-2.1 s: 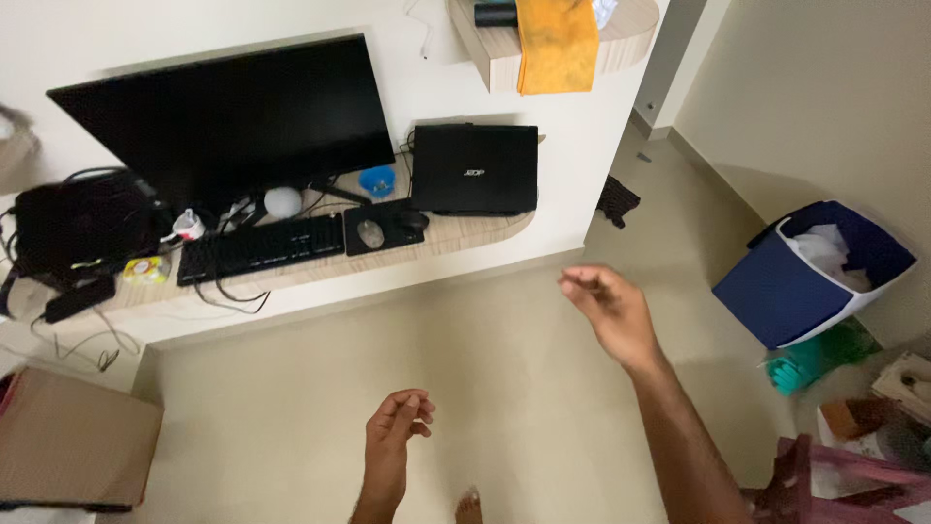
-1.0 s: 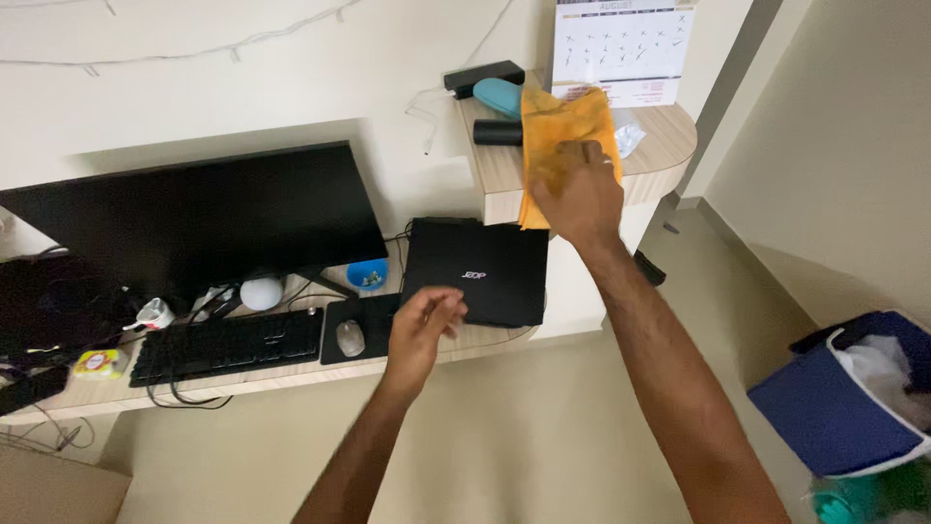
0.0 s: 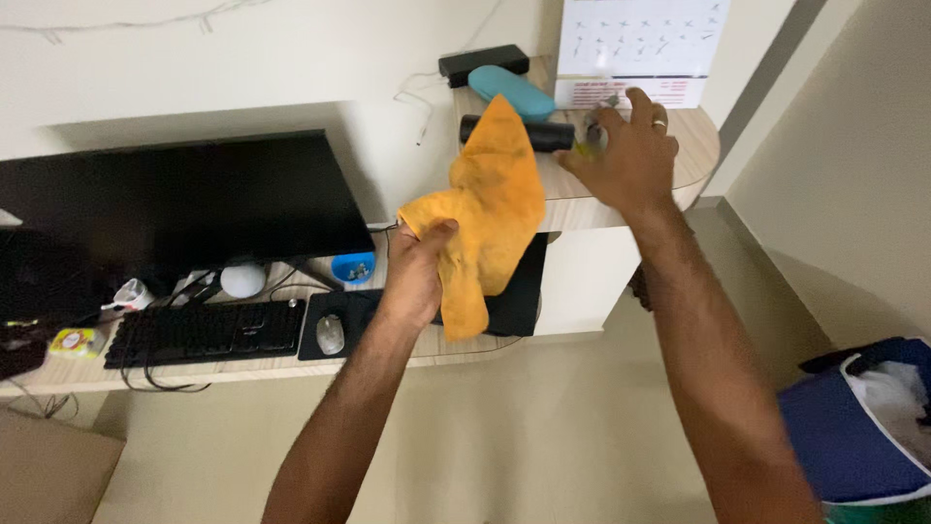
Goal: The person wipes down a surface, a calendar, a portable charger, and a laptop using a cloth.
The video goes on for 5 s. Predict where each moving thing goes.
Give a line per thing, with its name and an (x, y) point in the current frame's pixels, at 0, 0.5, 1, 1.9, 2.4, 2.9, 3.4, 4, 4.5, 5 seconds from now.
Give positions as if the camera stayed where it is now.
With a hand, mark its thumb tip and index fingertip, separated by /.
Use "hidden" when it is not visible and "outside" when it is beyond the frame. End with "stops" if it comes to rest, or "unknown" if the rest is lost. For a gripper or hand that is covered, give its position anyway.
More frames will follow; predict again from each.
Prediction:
yellow cloth: (487, 211) (443, 215) (342, 229) (112, 331) (63, 359) (84, 336) (133, 323) (202, 330) (205, 358) (300, 383)
crumpled wrappers with a green stick: (596, 128) (596, 116) (612, 94) (351, 284) (335, 296) (332, 299) (348, 309) stops
black cylindrical case: (532, 135) (532, 135) (532, 135) (532, 135) (532, 135) (532, 135) (532, 135) (506, 137) (484, 139) (463, 158)
left hand: (452, 224)/(456, 206) (427, 233)/(439, 224) (353, 227)/(369, 219) (190, 314)/(204, 302) (143, 361)/(162, 353) (164, 330)/(180, 322) (176, 299)/(201, 288) (242, 309)/(247, 303) (228, 332)/(219, 307) (322, 324)/(323, 303)
right hand: (561, 159)/(596, 114) (583, 157)/(593, 139) (593, 148)/(606, 119) (344, 305)/(349, 290) (332, 320)/(334, 310) (336, 316)/(339, 296) (357, 224)/(351, 212) (477, 162)/(493, 119) (476, 146)/(492, 119) (499, 262)/(507, 239)

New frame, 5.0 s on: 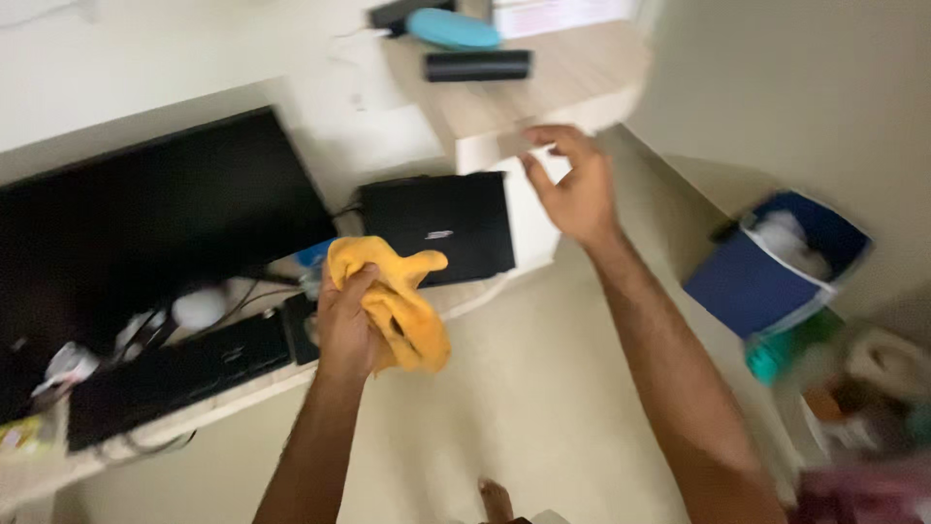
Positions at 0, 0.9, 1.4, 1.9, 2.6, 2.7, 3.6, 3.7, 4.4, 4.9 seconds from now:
yellow cloth: (393, 298) outside outside outside outside outside outside outside outside (336, 463)
maroon plastic chair: (866, 498) (866, 498) outside outside outside outside (427, 495) (404, 496) (378, 504) (378, 504)
left hand: (367, 266)/(360, 247) (785, 506)/(784, 491) outside outside outside outside outside outside outside (285, 428)/(304, 405)
right hand: (526, 158)/(530, 134) outside outside outside outside outside outside outside outside/(317, 513) (459, 301)/(459, 281)

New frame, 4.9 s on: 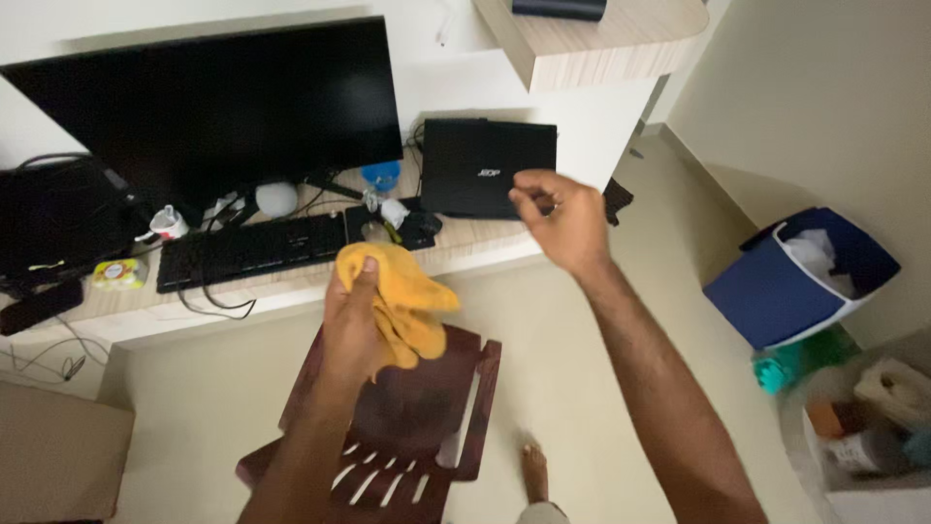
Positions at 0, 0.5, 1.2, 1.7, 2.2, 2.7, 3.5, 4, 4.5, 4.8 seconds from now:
yellow cloth: (400, 303) (465, 300) (446, 303) (356, 408) (380, 412) (368, 435) (472, 300) (509, 258) (522, 262) (497, 303)
black cylindrical case: (559, 7) outside (500, 32) (381, 311) (407, 370) (427, 412) stops
teal glasses case: hidden outside outside hidden hidden hidden (549, 14) (533, 5) (529, 3) (461, 92)
left hand: (369, 263)/(381, 255) (471, 257)/(466, 264) (426, 267)/(422, 269) (342, 392)/(337, 392) (370, 402)/(366, 399) (355, 423)/(351, 421) (454, 270)/(449, 270) (491, 238)/(487, 243) (498, 240)/(492, 245) (472, 284)/(463, 285)
right hand: (514, 192)/(515, 177) (555, 25)/outside (507, 76)/(511, 26) (394, 323)/(392, 299) (413, 403)/(413, 385) (411, 401)/(415, 386) (546, 59)/(563, 29) (532, 28)/outside (522, 36)/(540, 24) (464, 125)/(468, 96)

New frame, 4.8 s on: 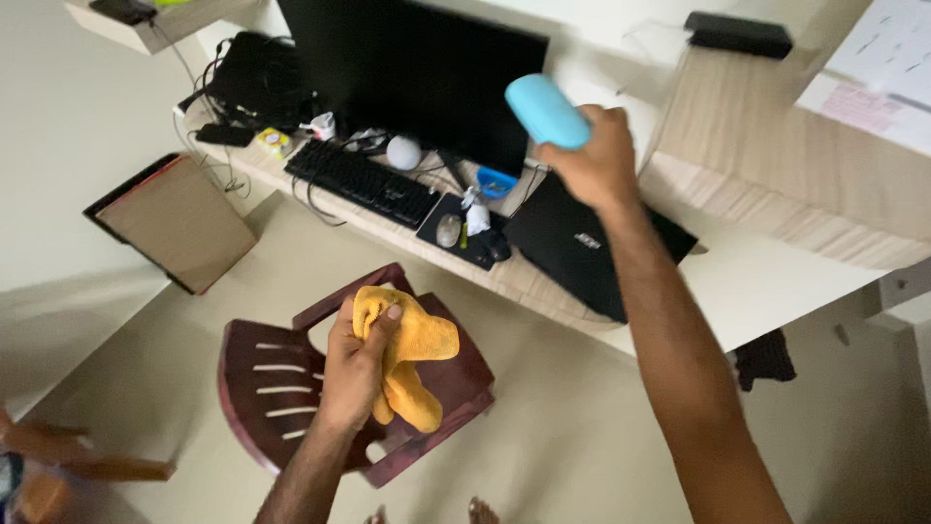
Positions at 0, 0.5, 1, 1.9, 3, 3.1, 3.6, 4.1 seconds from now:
yellow cloth: (409, 346) (294, 393) (322, 390) (298, 336) (446, 322) (447, 320) (427, 326) (352, 359)
teal glasses case: (548, 112) (398, 304) (425, 357) (428, 377) stops
black portable charger with white cable: (738, 35) (738, 35) (738, 35) (738, 35) (713, 52) (715, 52) (732, 67) (634, 103)
left hand: (393, 308)/(394, 304) (281, 370)/(287, 371) (314, 382)/(316, 377) (287, 305)/(305, 300) (433, 293)/(439, 291) (433, 292)/(439, 290) (418, 294)/(425, 290) (342, 329)/(351, 327)
right hand: (543, 152)/(576, 124) (393, 329)/(408, 294) (424, 377)/(431, 353) (467, 180)/(481, 152) (701, 74)/(722, 59) (703, 81)/(716, 55) (706, 85)/(748, 44) (611, 133)/(651, 61)

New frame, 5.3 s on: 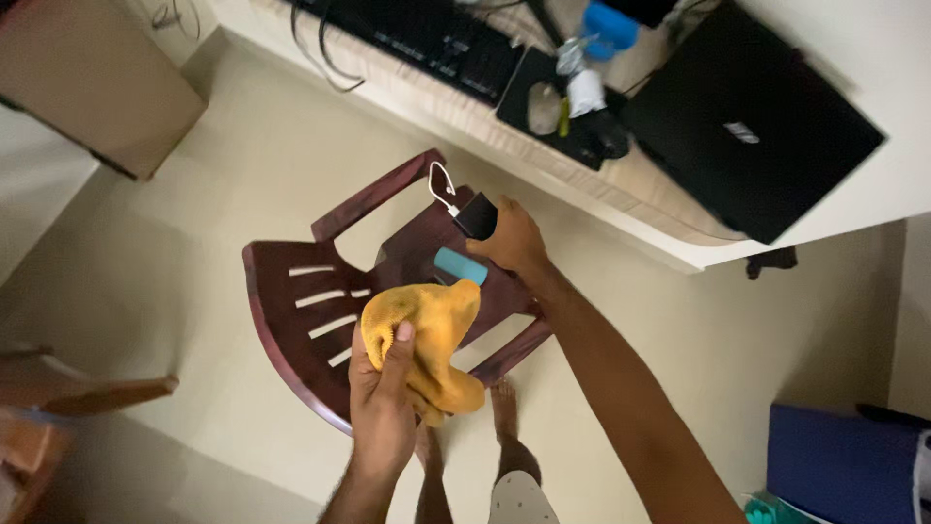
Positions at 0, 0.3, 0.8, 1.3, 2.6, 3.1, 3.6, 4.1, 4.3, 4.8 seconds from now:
yellow cloth: (428, 342) (400, 337) (387, 349) (402, 324) outside outside outside outside outside outside
black portable charger with white cable: (477, 217) (446, 254) (437, 277) (439, 294) stops
left hand: (401, 330)/(412, 315) (386, 346)/(389, 328) (378, 357)/(376, 338) (389, 326)/(397, 318) outside outside outside outside outside outside
right hand: (469, 245)/(497, 198) (441, 276)/(462, 239) (434, 294)/(448, 262) (426, 272)/(441, 254) outside outside outside outside outside outside

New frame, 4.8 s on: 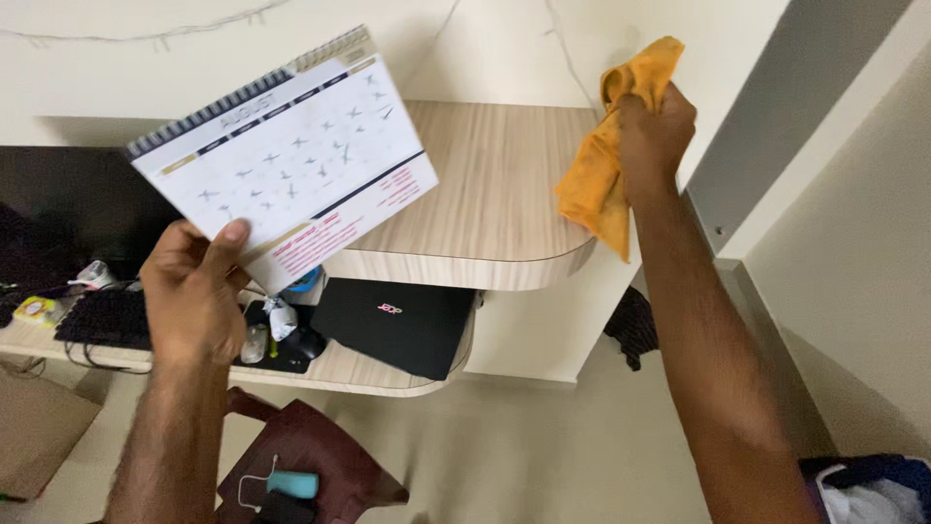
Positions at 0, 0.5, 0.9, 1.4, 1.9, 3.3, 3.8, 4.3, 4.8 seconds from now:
yellow cloth: (611, 146) (553, 149) (431, 209) (581, 180) (546, 177) (435, 227) (577, 204) (441, 243) (500, 172)
white spiral desk calendar: (285, 163) (211, 174) (199, 160) (201, 157) (187, 164) (174, 167) (214, 174) (199, 171) (155, 181)
left hand: (236, 226)/(230, 229) (162, 239)/(158, 236) (146, 225)/(143, 221) (146, 223)/(148, 220) (133, 228)/(134, 224) (114, 229)/(117, 227) (154, 232)/(155, 228) (139, 224)/(140, 228) (97, 237)/(95, 235)
right hand: (629, 98)/(626, 90) (523, 154)/(541, 124) (434, 209)/(440, 217) (586, 132)/(604, 113) (539, 142)/(568, 126) (370, 256)/(352, 219) (576, 210)/(588, 179) (381, 277)/(363, 241) (526, 93)/(485, 109)

